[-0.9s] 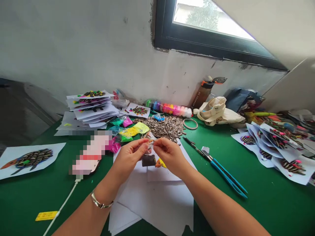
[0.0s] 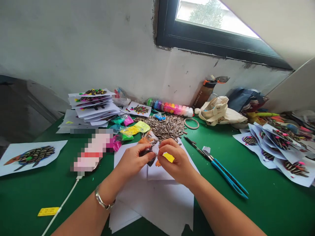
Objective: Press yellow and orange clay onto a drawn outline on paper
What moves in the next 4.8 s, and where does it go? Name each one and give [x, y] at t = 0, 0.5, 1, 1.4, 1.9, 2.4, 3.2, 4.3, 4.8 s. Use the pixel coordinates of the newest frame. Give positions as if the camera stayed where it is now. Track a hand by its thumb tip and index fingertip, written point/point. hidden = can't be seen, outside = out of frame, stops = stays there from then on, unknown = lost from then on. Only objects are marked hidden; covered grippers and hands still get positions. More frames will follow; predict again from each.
small bag of dark clay: [150, 157] [150, 155] [150, 161] [149, 155] [150, 156] [149, 154] [150, 154] [148, 153] [140, 146]
left hand: [156, 153]/[154, 154] [156, 150]/[154, 158] [158, 158]/[156, 165] [154, 157]/[157, 158] [155, 157]/[158, 159] [155, 157]/[158, 155] [156, 155]/[157, 151] [155, 154]/[155, 151] [147, 145]/[145, 143]
right hand: [160, 154]/[158, 158] [158, 152]/[155, 149] [154, 156]/[153, 152] [155, 156]/[155, 155] [154, 154]/[156, 154] [155, 154]/[157, 156] [160, 152]/[160, 152] [165, 147]/[167, 146] [166, 144]/[164, 140]

